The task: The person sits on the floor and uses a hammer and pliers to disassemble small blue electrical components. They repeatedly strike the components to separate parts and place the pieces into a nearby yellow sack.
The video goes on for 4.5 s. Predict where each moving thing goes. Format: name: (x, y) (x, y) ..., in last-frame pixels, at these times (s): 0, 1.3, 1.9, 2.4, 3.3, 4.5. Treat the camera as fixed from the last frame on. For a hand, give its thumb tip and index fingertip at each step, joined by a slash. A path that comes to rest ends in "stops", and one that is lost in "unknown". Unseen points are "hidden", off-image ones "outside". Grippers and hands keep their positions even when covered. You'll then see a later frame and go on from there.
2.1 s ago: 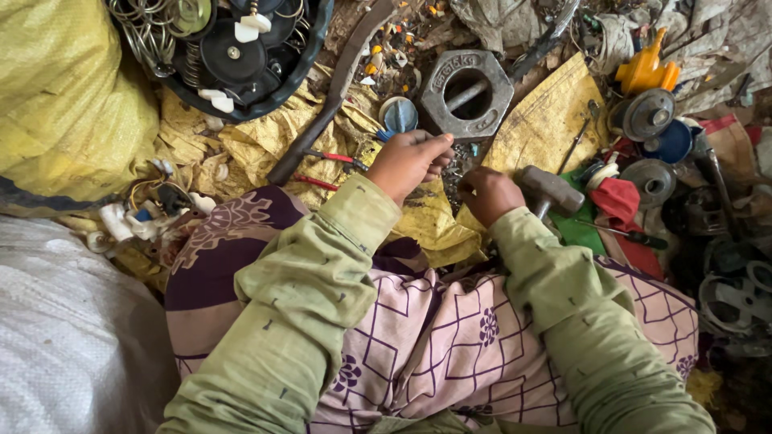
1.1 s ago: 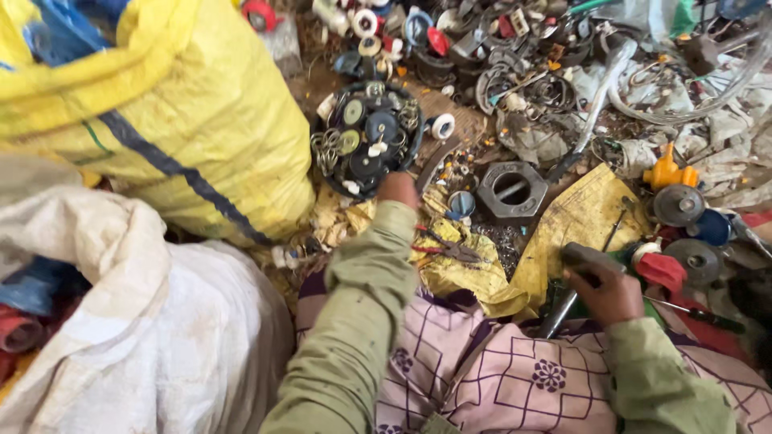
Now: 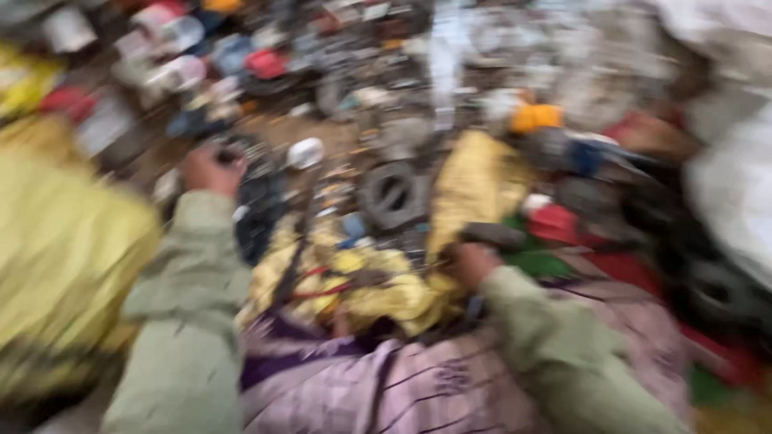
blue gas regulator body: (549, 148) (492, 143) (376, 227) (442, 252) (440, 256) (392, 220)
left hand: (244, 158)/(244, 154) (460, 141)/(451, 135) (350, 227)/(382, 234) (420, 280)/(401, 246) (450, 290)/(437, 249) (401, 234)/(374, 214)
right hand: (442, 266)/(443, 257) (395, 280)/(402, 261) (448, 245)/(454, 201) (471, 229)/(462, 226) (444, 259)/(446, 282) (481, 273)/(499, 265)

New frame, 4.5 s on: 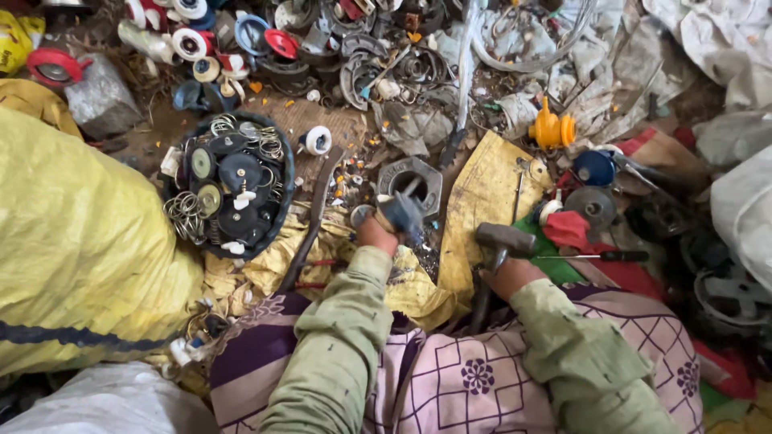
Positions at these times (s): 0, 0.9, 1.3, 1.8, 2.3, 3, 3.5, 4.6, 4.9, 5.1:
sledge hammer with dark handle: (499, 248) (509, 243) (511, 194) (454, 205) (496, 206) (478, 195) (522, 202) (460, 217) (466, 215) (471, 216)
blue gas regulator body: (402, 216) (410, 212) (415, 212) (419, 212) (422, 211) (420, 211) (412, 207) (399, 203) (392, 211) (405, 210)
left hand: (405, 231)/(379, 209) (416, 226)/(390, 212) (410, 220)/(392, 207) (415, 224)/(394, 207) (414, 221)/(395, 204) (416, 224)/(395, 209) (419, 223)/(379, 199) (391, 198)/(401, 220) (403, 212)/(400, 213) (426, 219)/(390, 203)
right hand: (483, 275)/(501, 268) (498, 247)/(495, 250) (503, 233)/(503, 223) (455, 237)/(472, 250) (467, 232)/(485, 232) (461, 228)/(482, 235) (512, 236)/(519, 249) (464, 260)/(480, 244) (471, 259)/(486, 240) (474, 258)/(492, 244)

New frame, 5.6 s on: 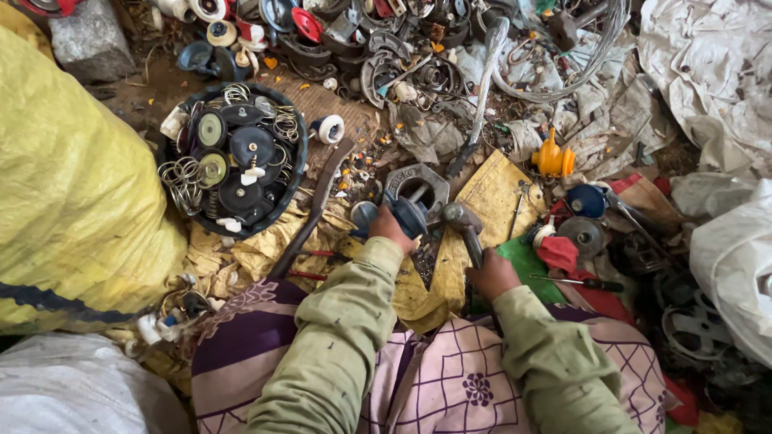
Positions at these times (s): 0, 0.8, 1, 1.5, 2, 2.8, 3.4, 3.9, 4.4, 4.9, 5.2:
sledge hammer with dark handle: (466, 228) (468, 228) (467, 228) (465, 230) (464, 229) (465, 227) (469, 229) (530, 212) (515, 214) (459, 226) (709, 148)
blue gas regulator body: (407, 216) (411, 214) (411, 216) (406, 218) (404, 218) (410, 216) (426, 215) (432, 218) stops
left hand: (419, 241)/(389, 209) (416, 247)/(399, 228) (418, 246)/(398, 227) (415, 248)/(394, 230) (413, 249)/(393, 232) (416, 246)/(395, 225) (434, 241)/(417, 220) (441, 242)/(423, 229) (442, 237)/(417, 219) (444, 238)/(431, 221) (440, 245)/(421, 231)
right hand: (466, 268)/(484, 260) (469, 267)/(490, 260) (468, 267)/(489, 259) (459, 267)/(483, 266) (457, 267)/(483, 265) (460, 269)/(486, 260) (468, 275)/(488, 265) (507, 258)/(511, 263) (507, 257)/(503, 278) (462, 264)/(473, 280) (624, 229)/(603, 239)

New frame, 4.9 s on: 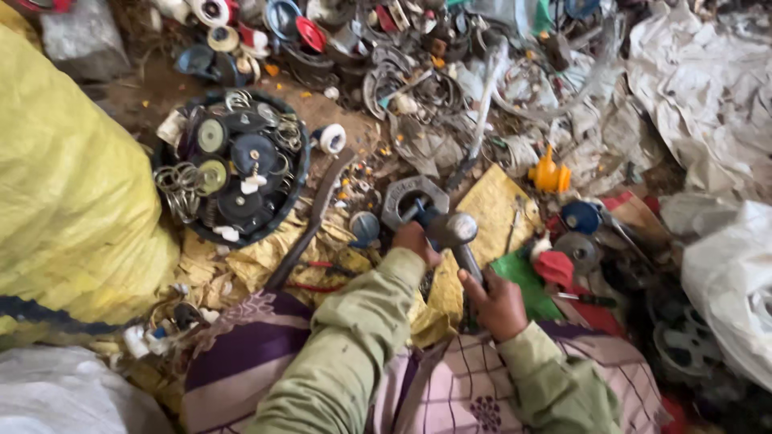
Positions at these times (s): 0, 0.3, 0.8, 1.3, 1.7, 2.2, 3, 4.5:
sledge hammer with dark handle: (457, 239) (721, 174) (697, 317) (478, 222) (650, 315) (571, 219) (636, 221) (453, 231)
right hand: (460, 277)/(471, 293) (627, 248)/(604, 257) (718, 332)/(662, 308) (487, 264)/(484, 281) outside/(724, 321) (551, 275)/(555, 280) (596, 278)/(577, 277) (457, 265)/(470, 279)

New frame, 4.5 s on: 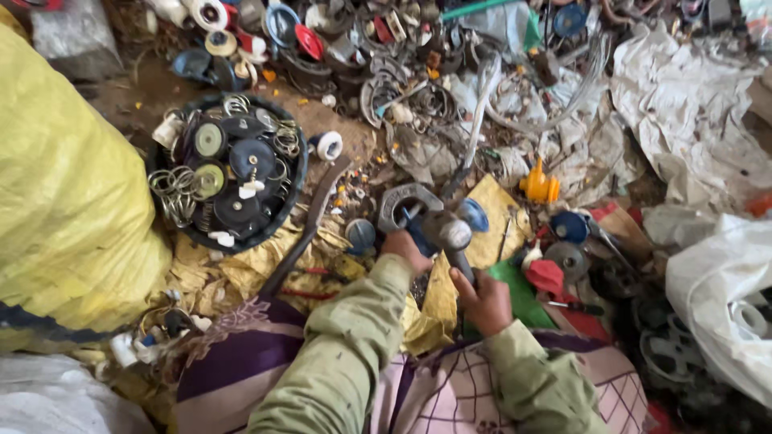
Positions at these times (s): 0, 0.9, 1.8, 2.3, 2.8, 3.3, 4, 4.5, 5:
sledge hammer with dark handle: (450, 239) (437, 291) (448, 289) stops
blue gas regulator body: (420, 234) (341, 191) (392, 215) (366, 194) (371, 196) (411, 250) (434, 296) (432, 285) (432, 293)
round grey and blue regulator cap: (473, 216) (473, 216) (506, 227) (471, 230) outside hidden hidden hidden hidden
black-rimmed diaphragm disc: hidden (339, 178) (393, 211) (400, 223) (408, 236) (415, 249) hidden hidden hidden
left hand: (435, 258)/(411, 239) (374, 231)/(360, 197) (416, 248)/(397, 208) (397, 204)/(371, 187) (401, 211)/(377, 190) (428, 261)/(416, 228) (439, 304)/(442, 272) (427, 290)/(430, 264) (433, 295)/(436, 269)
right hand: (451, 273)/(463, 286) (424, 320)/(439, 316) (492, 233)/(501, 223) (478, 204)/(482, 190) (449, 159)/(450, 137) (487, 272)/(487, 260) (434, 319)/(446, 308) (439, 308)/(443, 298) (435, 316)/(439, 309)

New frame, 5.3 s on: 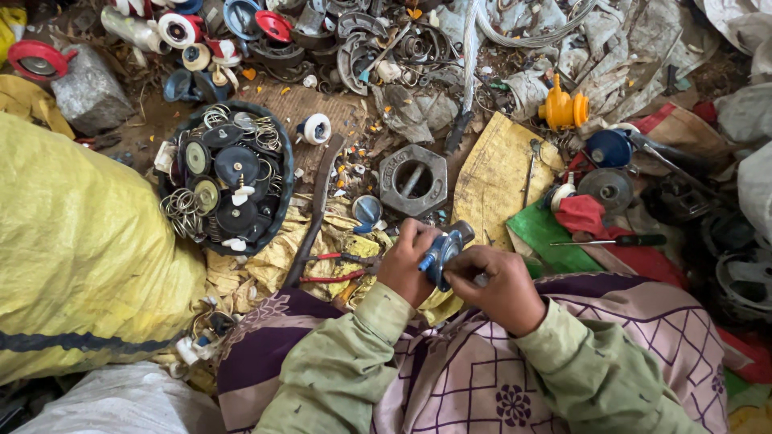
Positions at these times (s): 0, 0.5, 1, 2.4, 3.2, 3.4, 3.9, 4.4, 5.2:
blue gas regulator body: (440, 256) (439, 250) (437, 251) (442, 253) (446, 252) (446, 251) (382, 223) (407, 200) (375, 179)
black-rimmed diaphragm disc: hidden hidden (447, 252) hidden (454, 254) (455, 252) (543, 185) (507, 209) (112, 80)
left hand: (446, 258)/(437, 232) (445, 253)/(436, 229) (440, 253)/(435, 224) (438, 257)/(438, 229) (450, 254)/(450, 225) (450, 257)/(450, 224) (402, 224)/(387, 204) (427, 212)/(405, 195) (406, 162)/(396, 175)
right hand: (452, 277)/(455, 266) (457, 267)/(458, 262) (466, 246)/(471, 230) (461, 246)/(466, 239) (473, 242)/(477, 230) (472, 242)/(478, 234) (570, 198)/(569, 194) (531, 204)/(534, 201) (138, 61)/(137, 37)

